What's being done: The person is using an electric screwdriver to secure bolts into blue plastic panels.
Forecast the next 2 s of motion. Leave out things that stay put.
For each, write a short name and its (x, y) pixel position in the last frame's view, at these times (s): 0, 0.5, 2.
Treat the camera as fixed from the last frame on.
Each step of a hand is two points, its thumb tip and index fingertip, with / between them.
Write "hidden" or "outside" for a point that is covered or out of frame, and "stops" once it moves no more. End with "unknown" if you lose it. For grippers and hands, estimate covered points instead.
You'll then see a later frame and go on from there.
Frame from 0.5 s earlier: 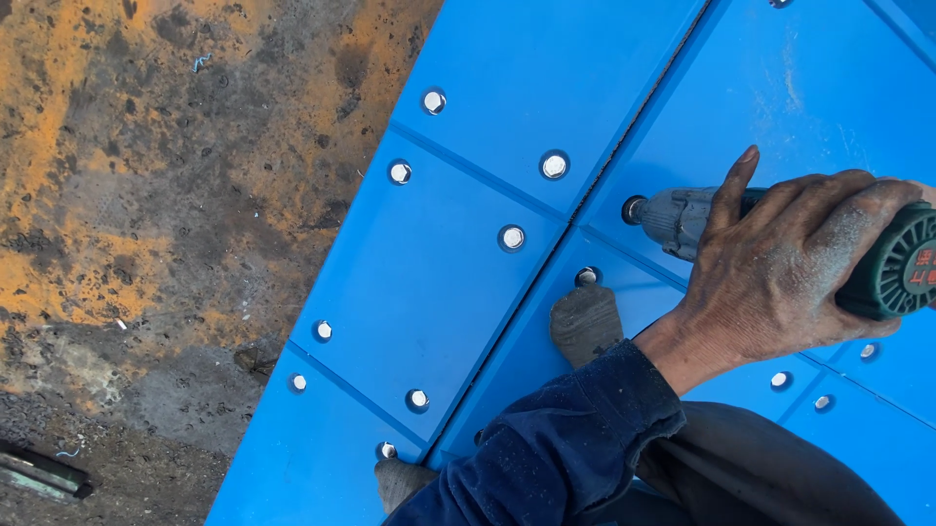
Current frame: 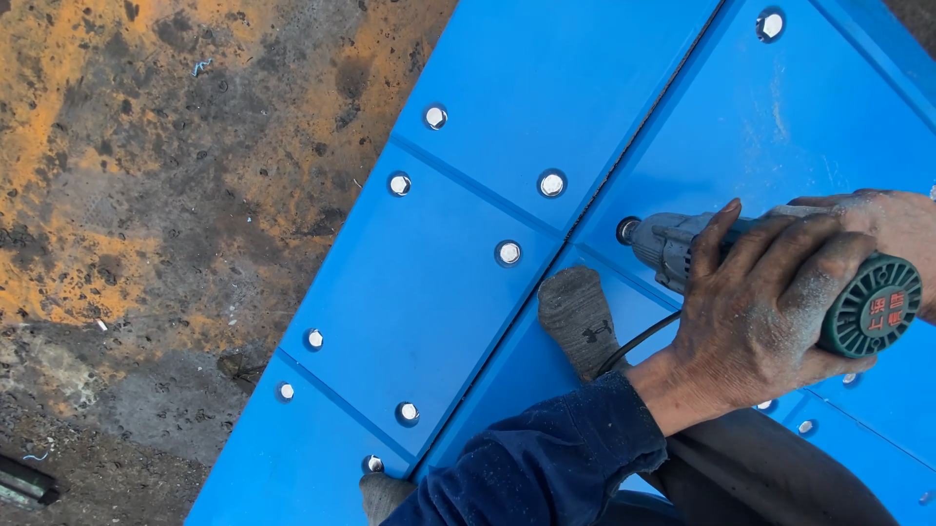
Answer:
green and gray electric screwdriver: (775, 270) (776, 245) (571, 204)
left hand: (889, 368)/(844, 266) (756, 303)/(702, 176) (595, 272)/(565, 144)

